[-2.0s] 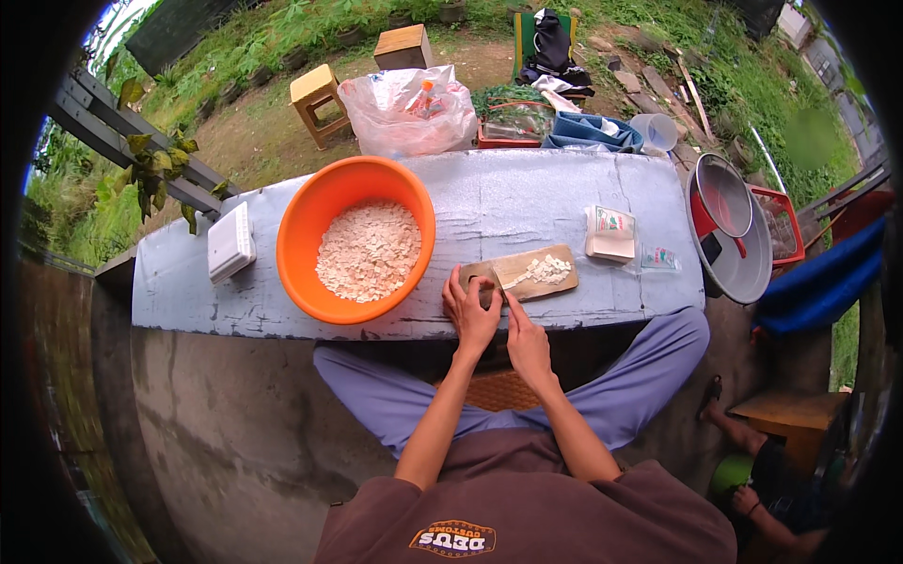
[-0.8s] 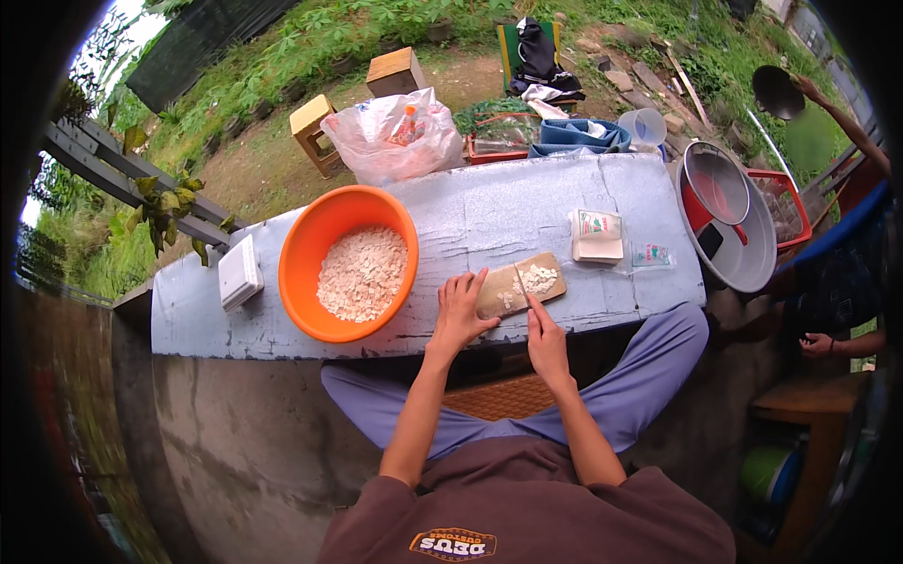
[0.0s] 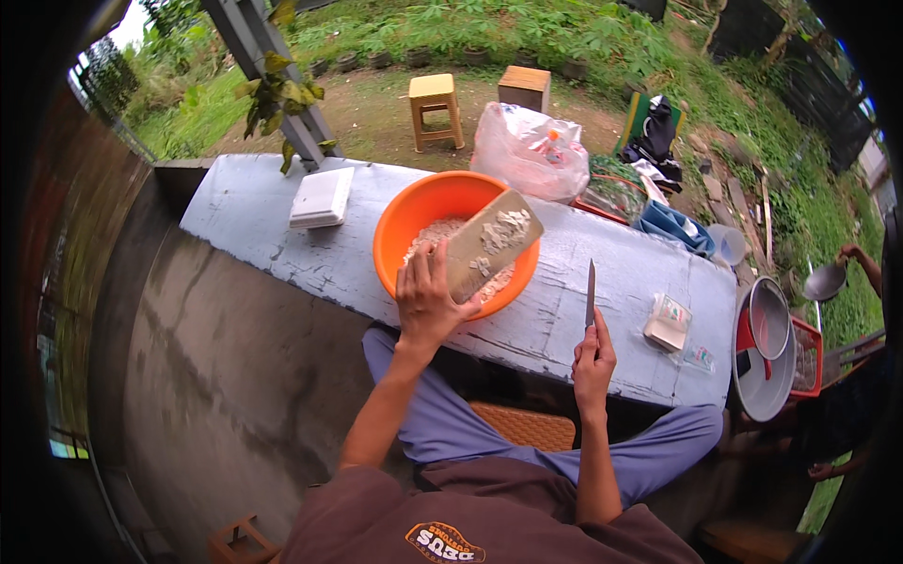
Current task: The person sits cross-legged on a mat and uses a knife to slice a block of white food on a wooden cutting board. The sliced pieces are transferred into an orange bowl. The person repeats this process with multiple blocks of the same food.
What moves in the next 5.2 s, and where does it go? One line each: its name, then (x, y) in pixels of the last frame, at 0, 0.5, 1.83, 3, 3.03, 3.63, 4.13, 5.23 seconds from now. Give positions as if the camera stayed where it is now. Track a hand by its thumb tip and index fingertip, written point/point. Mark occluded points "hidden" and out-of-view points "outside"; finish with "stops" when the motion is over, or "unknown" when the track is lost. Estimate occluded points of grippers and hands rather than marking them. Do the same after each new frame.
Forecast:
wooden cutting board: (483, 251) (433, 237) (596, 319) (596, 319) (596, 319) (596, 319) (596, 319) (577, 333)
black-handled knife: (590, 303) (548, 301) (678, 331) (661, 330) (661, 329) (637, 303) (643, 308) (606, 330)
square slab of white food: hidden hidden (658, 329) (646, 323) (647, 322) (565, 317) (548, 319) (574, 315)
left hand: (471, 294)/(447, 241) (414, 277)/(407, 234) (636, 338)/(644, 321) (631, 316)/(633, 312) (632, 316)/(634, 312) (570, 305)/(570, 298) (545, 297)/(545, 284) (558, 313)/(557, 287)
right hand: (590, 329)/(591, 307) (553, 329)/(551, 308) (668, 341)/(682, 335) (647, 343)/(659, 343) (649, 342)/(660, 342) (624, 314)/(621, 317) (636, 315)/(626, 320) (595, 344)/(599, 344)

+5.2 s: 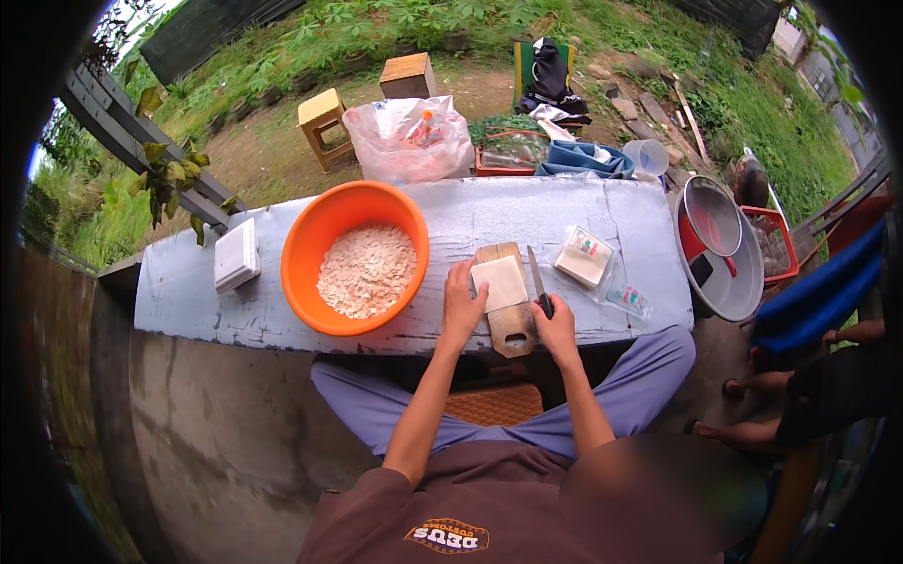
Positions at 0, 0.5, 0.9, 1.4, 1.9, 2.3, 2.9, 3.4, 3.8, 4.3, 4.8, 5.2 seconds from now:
black-handled knife: (539, 286) (539, 292) (533, 292) (519, 284) (518, 281) (517, 280) (518, 283) (519, 285) (519, 286) (521, 290) (523, 294) (522, 300)
left hand: (483, 285)/(473, 261) (521, 306)/(507, 273) (515, 308)/(512, 271) (508, 311)/(509, 273) (507, 308)/(510, 272) (502, 307)/(509, 275) (508, 306)/(507, 278) stops
right hand: (531, 303)/(537, 302) (534, 305)/(542, 298) (533, 313)/(540, 296) (520, 318)/(524, 277) (516, 311)/(521, 274) (512, 310)/(519, 274) (515, 320)/(521, 276) (519, 321)/(522, 283) (519, 330)/(524, 286) (519, 335)/(524, 293) (521, 342)/(526, 301) (524, 346)/(527, 305)

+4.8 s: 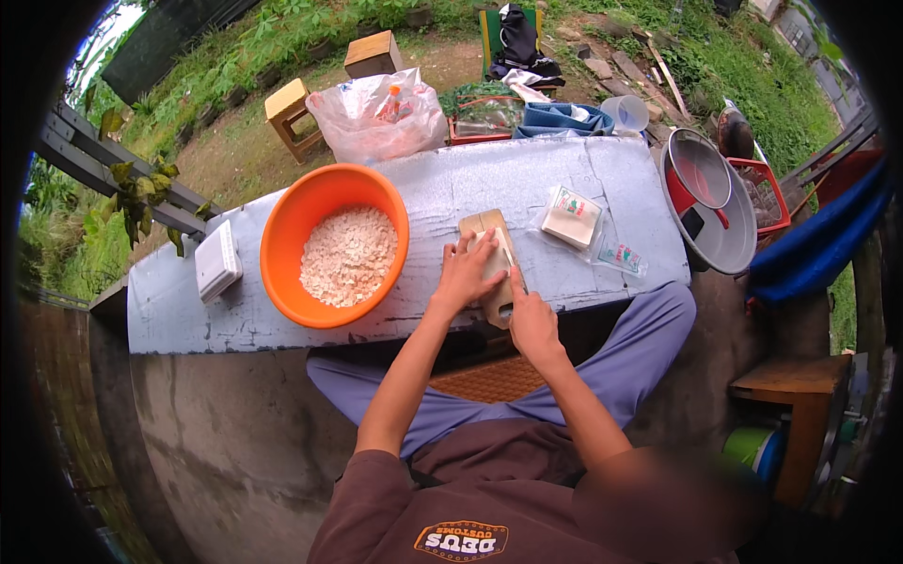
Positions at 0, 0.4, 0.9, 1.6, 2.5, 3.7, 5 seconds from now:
black-handled knife: (511, 262) (511, 268) (513, 276) (519, 285) (498, 252) (498, 249) (503, 264)
right hand: (515, 312)/(515, 268) (518, 315)/(517, 273) (520, 323)/(519, 280) (528, 337)/(526, 293) (495, 294)/(503, 249) (494, 291)/(504, 244) (508, 309)/(508, 264)

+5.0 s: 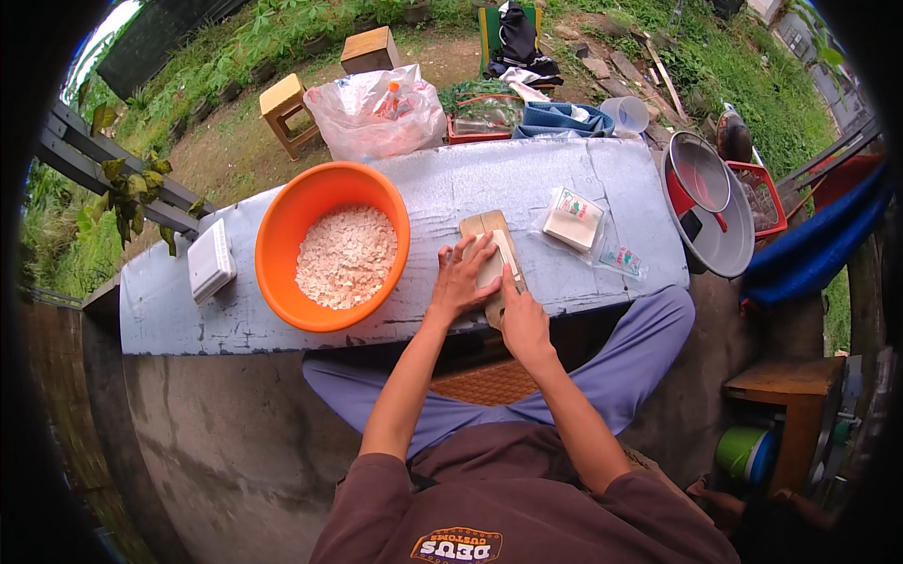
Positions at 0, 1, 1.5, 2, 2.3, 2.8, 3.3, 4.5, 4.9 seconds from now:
black-handled knife: (504, 265) (509, 280) (514, 293) (515, 261) (510, 262) (497, 263) (501, 269) stops
right hand: (508, 311)/(509, 265) (514, 332)/(515, 283) (521, 343)/(519, 297) (521, 302)/(520, 263) (511, 294)/(514, 261) (504, 291)/(501, 265) (506, 282)/(511, 277) (503, 284)/(509, 276) (508, 289)/(514, 285)

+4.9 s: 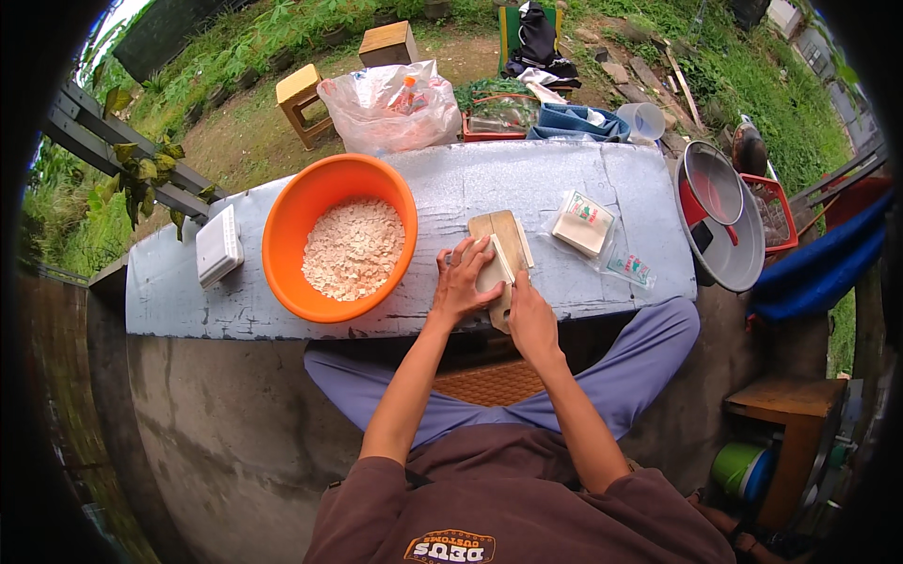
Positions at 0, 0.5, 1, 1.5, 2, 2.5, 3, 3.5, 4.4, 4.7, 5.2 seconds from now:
black-handled knife: (509, 276) (515, 286) (521, 301) (527, 316) (505, 275) (501, 273) (501, 276) (509, 286) (521, 317) (506, 283) (498, 274)
right hand: (514, 290)/(519, 287) (519, 304)/(523, 296) (523, 317)/(529, 314) (529, 331)/(535, 329) (509, 283)/(515, 282) (503, 282)/(510, 276) (505, 287)/(510, 281) (514, 301)/(519, 297) (525, 330)/(531, 328) (512, 298)/(518, 297) (501, 281)/(508, 279)

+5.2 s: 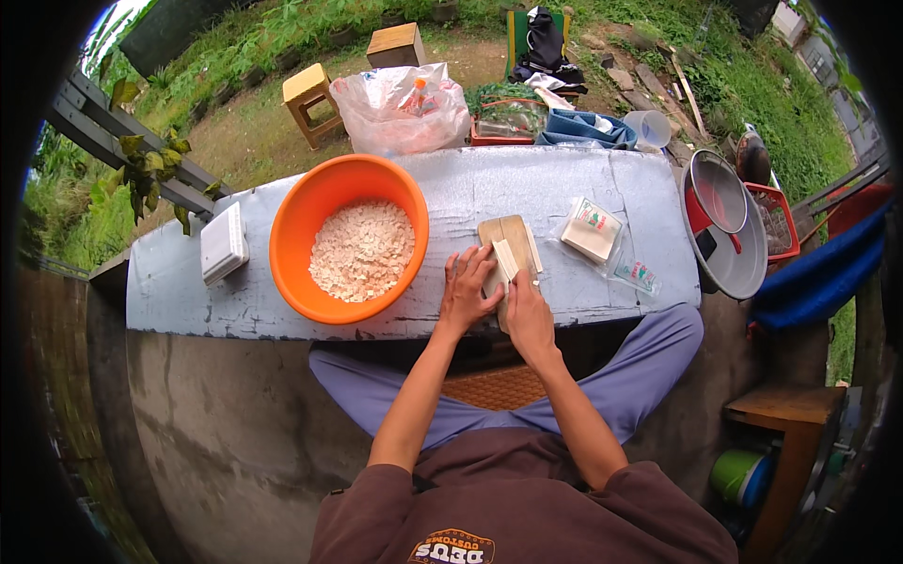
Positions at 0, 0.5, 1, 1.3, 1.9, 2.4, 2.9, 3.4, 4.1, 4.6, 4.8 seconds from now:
black-handled knife: (506, 278) (505, 277) (508, 286) (515, 295) (524, 323) (518, 293) (503, 278) (502, 281) (510, 301) (517, 320) (520, 324)
right hand: (509, 286)/(517, 283) (508, 287)/(515, 279) (512, 294)/(519, 291) (516, 306)/(522, 302) (526, 333)/(533, 332) (523, 309)/(529, 309) (505, 287)/(512, 285) (505, 290)/(510, 284) (512, 312)/(518, 305) (520, 335)/(527, 330) (525, 339)/(531, 337)

